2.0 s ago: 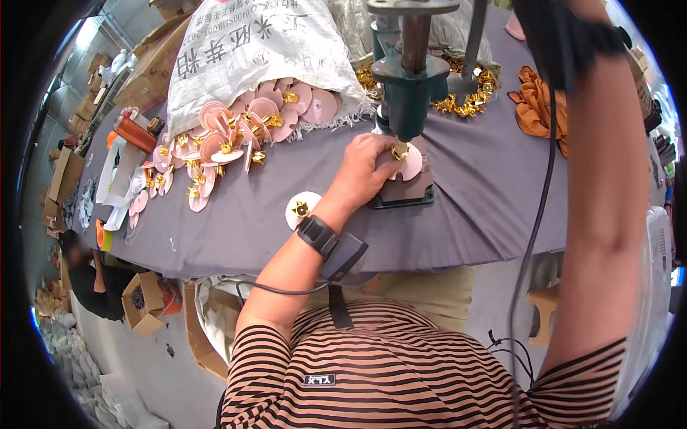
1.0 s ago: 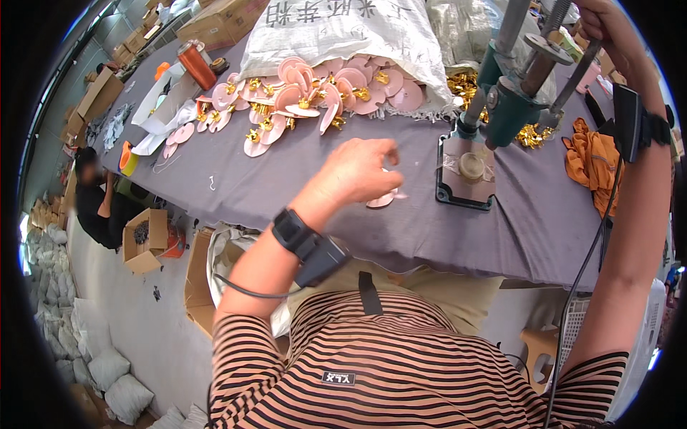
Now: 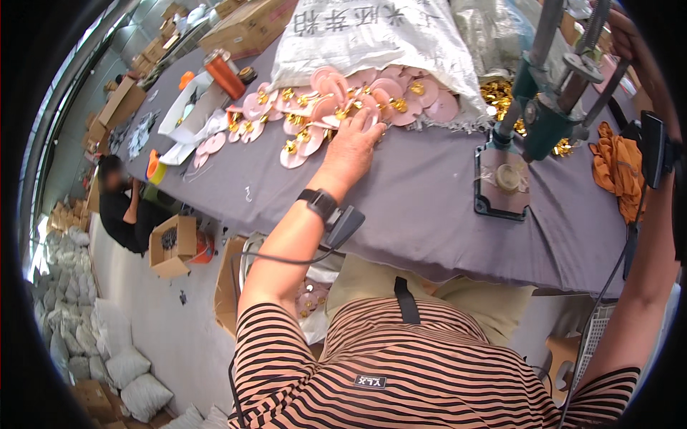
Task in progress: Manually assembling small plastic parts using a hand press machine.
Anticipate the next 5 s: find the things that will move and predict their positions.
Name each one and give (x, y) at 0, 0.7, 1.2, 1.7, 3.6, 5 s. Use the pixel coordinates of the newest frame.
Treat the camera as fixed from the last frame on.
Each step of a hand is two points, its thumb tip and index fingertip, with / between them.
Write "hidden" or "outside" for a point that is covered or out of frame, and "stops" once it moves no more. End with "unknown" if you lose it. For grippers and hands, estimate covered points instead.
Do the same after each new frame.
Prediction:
metal press lever: (605, 94) (594, 92) (594, 162) (604, 96) (595, 163) hidden
pink disc with gold fitting: (367, 110) (498, 172) (499, 178) (503, 170) (395, 178) hidden
left hand: (372, 142)/(381, 124) (501, 180)/(499, 160) (500, 181)/(500, 161) (501, 171)/(499, 147) (499, 180)/(501, 161) (285, 258)/(277, 250)
right hand: (601, 6)/(604, 14) outside (610, 223)/(613, 217) (628, 42)/(620, 34) (606, 213)/(614, 207) unknown

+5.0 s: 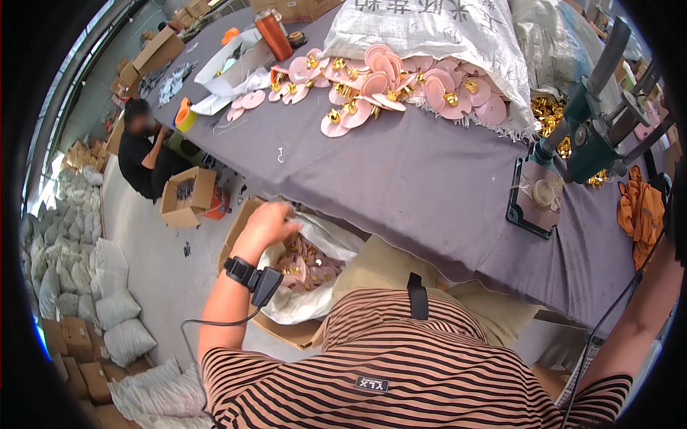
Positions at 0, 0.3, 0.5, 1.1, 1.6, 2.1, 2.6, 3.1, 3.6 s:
metal press lever: hidden hidden (650, 137) (640, 133) (615, 219) (651, 137) (650, 140) (650, 134) (643, 193)
pink disc with gold fitting: (355, 112) (349, 110) (380, 123) (553, 196) (553, 197) (526, 186) (454, 187) stops
pink disc with gold fitting: hidden hidden hidden (378, 83) (378, 83) (378, 83) (377, 86) (549, 194) (552, 194)
left hand: (308, 225)/(300, 216) (354, 110)/(348, 101) (381, 129)/(376, 113) (547, 196)/(551, 158) (546, 201)/(549, 152) (518, 186)/(521, 148) (404, 106)/(399, 96) (546, 197)/(546, 159) (548, 200)/(545, 151)

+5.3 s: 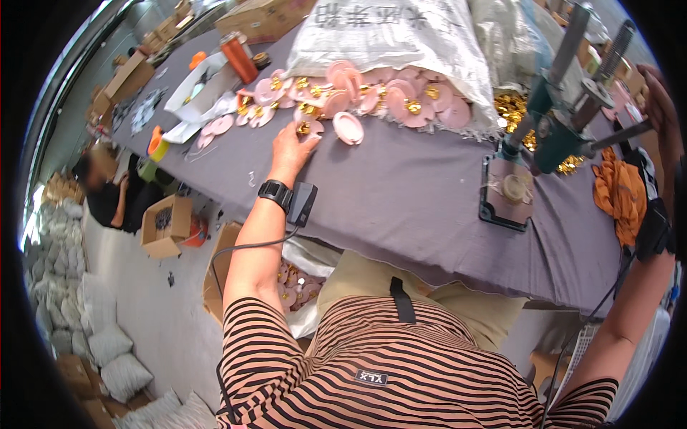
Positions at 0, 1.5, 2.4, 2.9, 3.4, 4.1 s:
metal press lever: hidden (609, 163) (617, 120) (621, 123) (606, 115) (594, 194)
pink disc with gold fitting: (308, 131) (509, 185) (414, 192) stops
pink disc with gold fitting: (348, 128) (348, 128) (348, 128) (444, 141) (522, 190) (522, 187)
left hand: (313, 139)/(304, 127) (508, 189)/(501, 160) (404, 188)/(405, 170) (427, 141)/(444, 131) (512, 194)/(507, 179) (521, 193)/(522, 171)

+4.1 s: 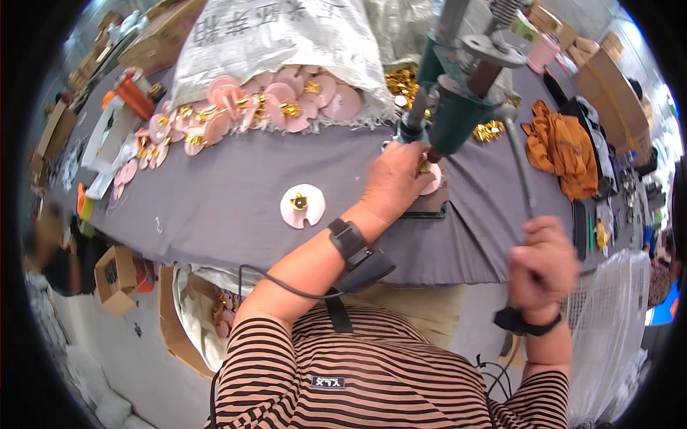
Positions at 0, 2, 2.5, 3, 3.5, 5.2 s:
metal press lever: (523, 172) hidden (550, 77) (540, 103) (558, 119) (553, 139)
pink disc with gold fitting: hidden (255, 186) (403, 172) (416, 172) (432, 175) (334, 191)
left hand: (434, 177)/(430, 153) (259, 207)/(250, 196) (404, 175)/(398, 138) (418, 176)/(404, 135) (431, 176)/(423, 135) (425, 179)/(419, 159)

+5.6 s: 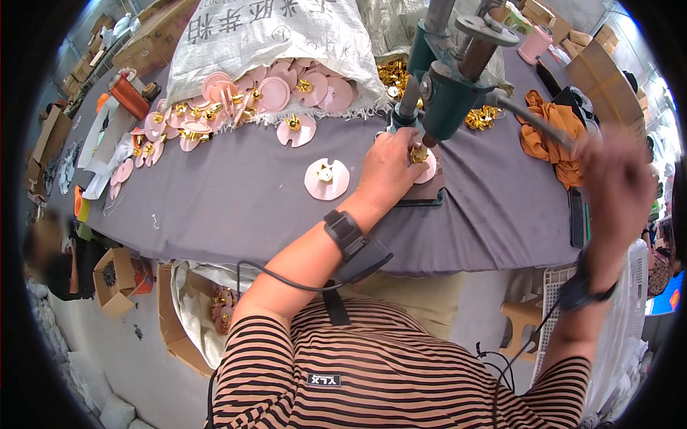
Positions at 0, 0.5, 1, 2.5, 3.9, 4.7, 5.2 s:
metal press lever: (537, 121) (542, 64) (545, 67) (551, 78) (524, 143) (542, 60) (536, 58)
pink disc with gold fitting: (422, 162) (317, 191) (316, 177) hidden hidden hidden hidden
pink disc with gold fitting: (296, 130) (296, 130) (296, 130) (296, 130) (427, 160) (288, 176) (288, 176)
pink disc with gold fitting: (310, 88) (310, 88) (310, 88) (310, 88) (310, 88) (310, 88) (377, 135)
left hand: (427, 165)/(421, 136) (340, 175)/(337, 155) (332, 174)/(330, 168) (265, 174)/(261, 160) (423, 167)/(408, 132) (313, 159)/(303, 135) (369, 137)/(372, 118)
right hand: (597, 146)/(591, 144) outside outside outside (548, 219)/(552, 236) outside outside

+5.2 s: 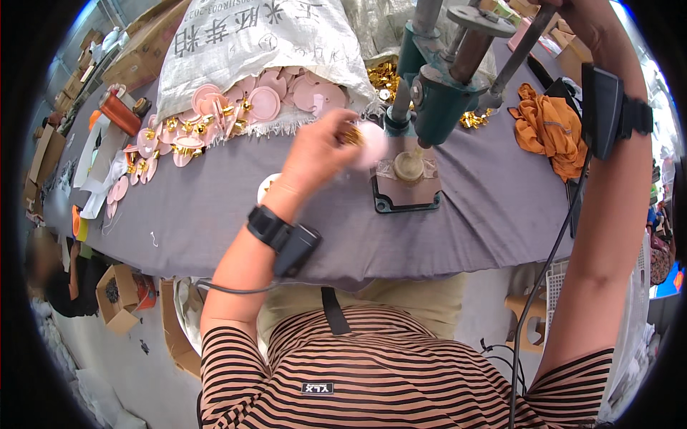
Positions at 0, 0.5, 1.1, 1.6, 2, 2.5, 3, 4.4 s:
metal press lever: (522, 51) (533, 68) (523, 50) (517, 49) (521, 54) (526, 63) (532, 61) (528, 56)
pink disc with gold fitting: (363, 143) (416, 165) (414, 165) (262, 214) hidden hidden hidden hidden
pink disc with gold fitting: (263, 104) (263, 104) (263, 104) (263, 104) (263, 104) (261, 109) (282, 168) (417, 164)
left hand: (356, 144)/(357, 124) (415, 169)/(405, 125) (416, 161)/(399, 125) (281, 195)/(272, 182) (208, 307)/(197, 289) (262, 98)/(262, 96) (290, 167)/(278, 153) (415, 159)/(404, 120)

